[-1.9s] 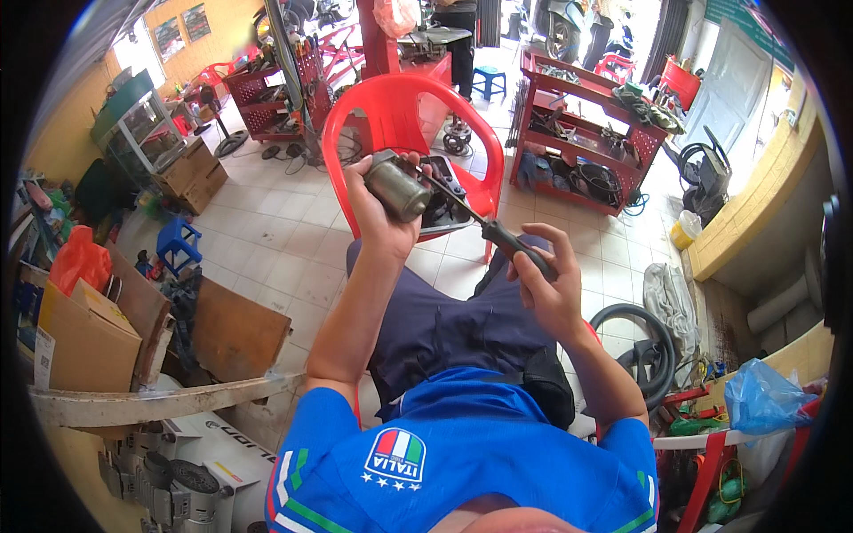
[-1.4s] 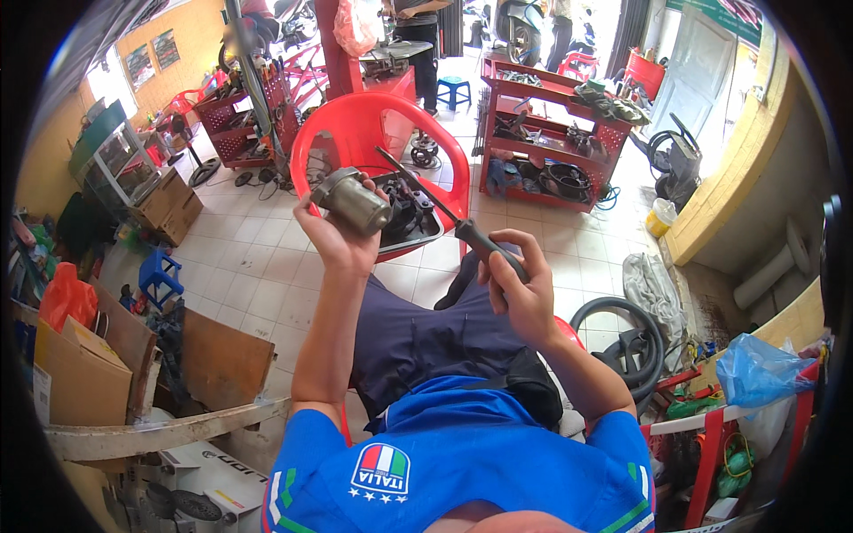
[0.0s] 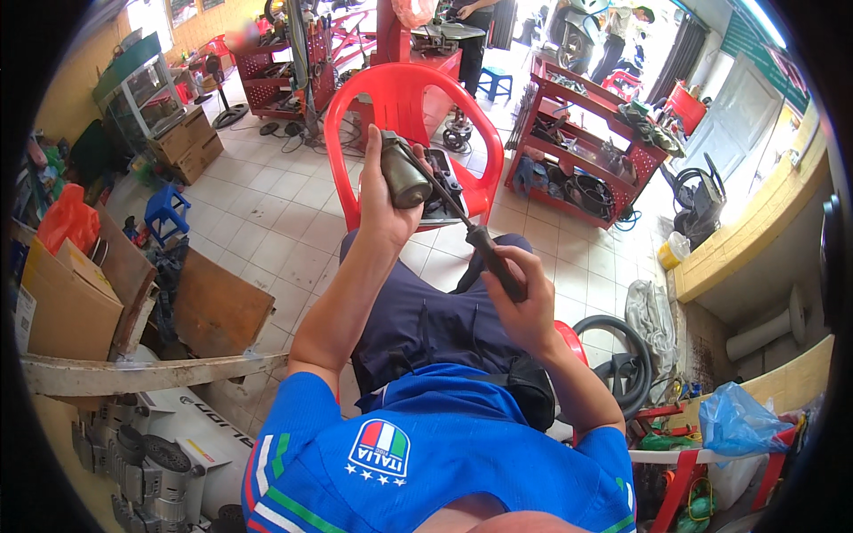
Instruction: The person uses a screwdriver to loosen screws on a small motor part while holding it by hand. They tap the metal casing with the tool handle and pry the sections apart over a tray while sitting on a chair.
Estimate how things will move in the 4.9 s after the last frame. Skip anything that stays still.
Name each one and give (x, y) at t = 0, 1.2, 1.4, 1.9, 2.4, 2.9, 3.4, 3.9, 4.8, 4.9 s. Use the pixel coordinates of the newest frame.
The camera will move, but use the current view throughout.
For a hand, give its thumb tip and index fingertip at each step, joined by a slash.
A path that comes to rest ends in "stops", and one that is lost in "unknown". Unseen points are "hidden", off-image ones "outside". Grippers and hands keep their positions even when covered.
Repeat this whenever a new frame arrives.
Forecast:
left hand: (371, 129)/(395, 137) (367, 131)/(389, 138) (365, 129)/(383, 137) (379, 131)/(390, 138) (380, 132)/(388, 138) (382, 133)/(385, 138) (392, 135)/(392, 142) stops
right hand: (485, 277)/(502, 246) (512, 245)/(476, 239) (506, 246)/(473, 249) (484, 271)/(503, 236) (505, 260)/(519, 223) (522, 247)/(514, 221) (522, 247)/(521, 220) (504, 256)/(511, 222) stops

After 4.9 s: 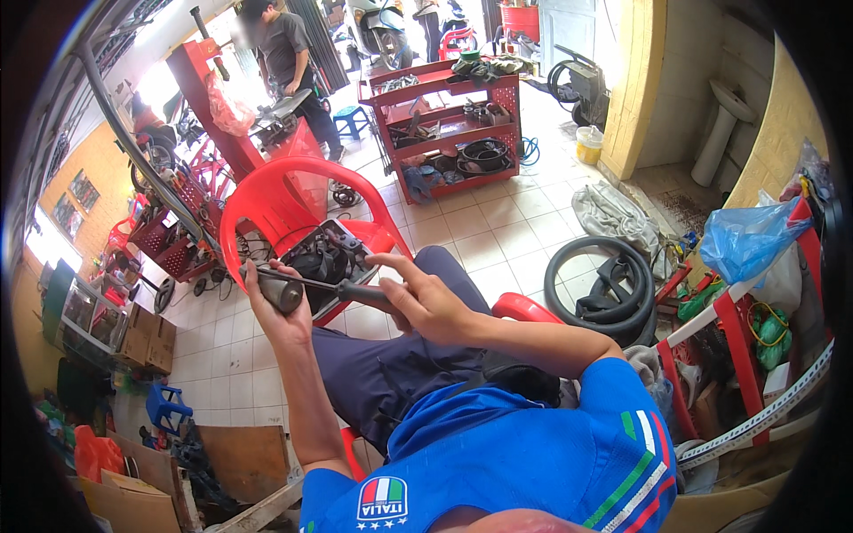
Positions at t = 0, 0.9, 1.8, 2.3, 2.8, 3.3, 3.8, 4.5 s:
right hand: (381, 300)/(378, 260) (379, 305)/(372, 260) (380, 298)/(376, 262) (380, 303)/(378, 256) (382, 295)/(380, 248) (375, 319)/(367, 271) (379, 308)/(372, 264) (382, 300)/(376, 259)

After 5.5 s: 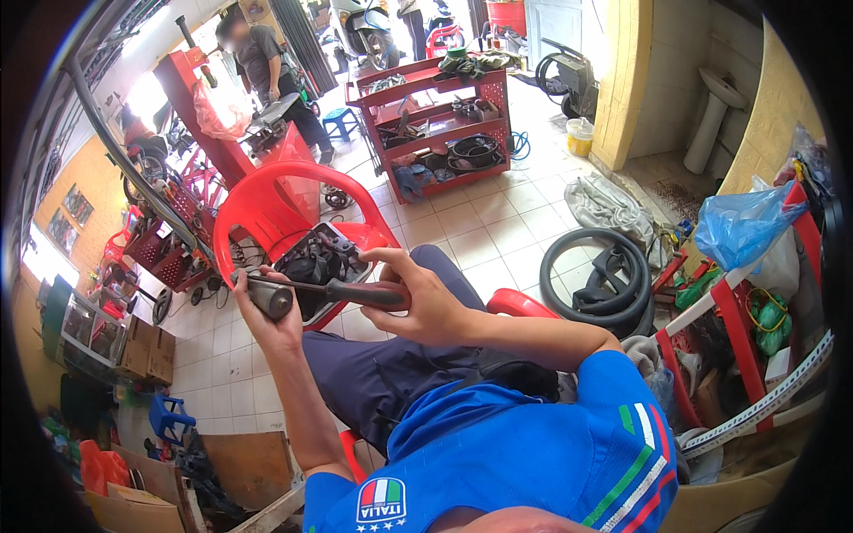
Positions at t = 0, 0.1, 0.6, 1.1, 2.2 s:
right hand: (370, 302)/(365, 260) (370, 306)/(365, 264) (373, 319)/(366, 269) (372, 312)/(367, 264) (366, 316)/(360, 270)

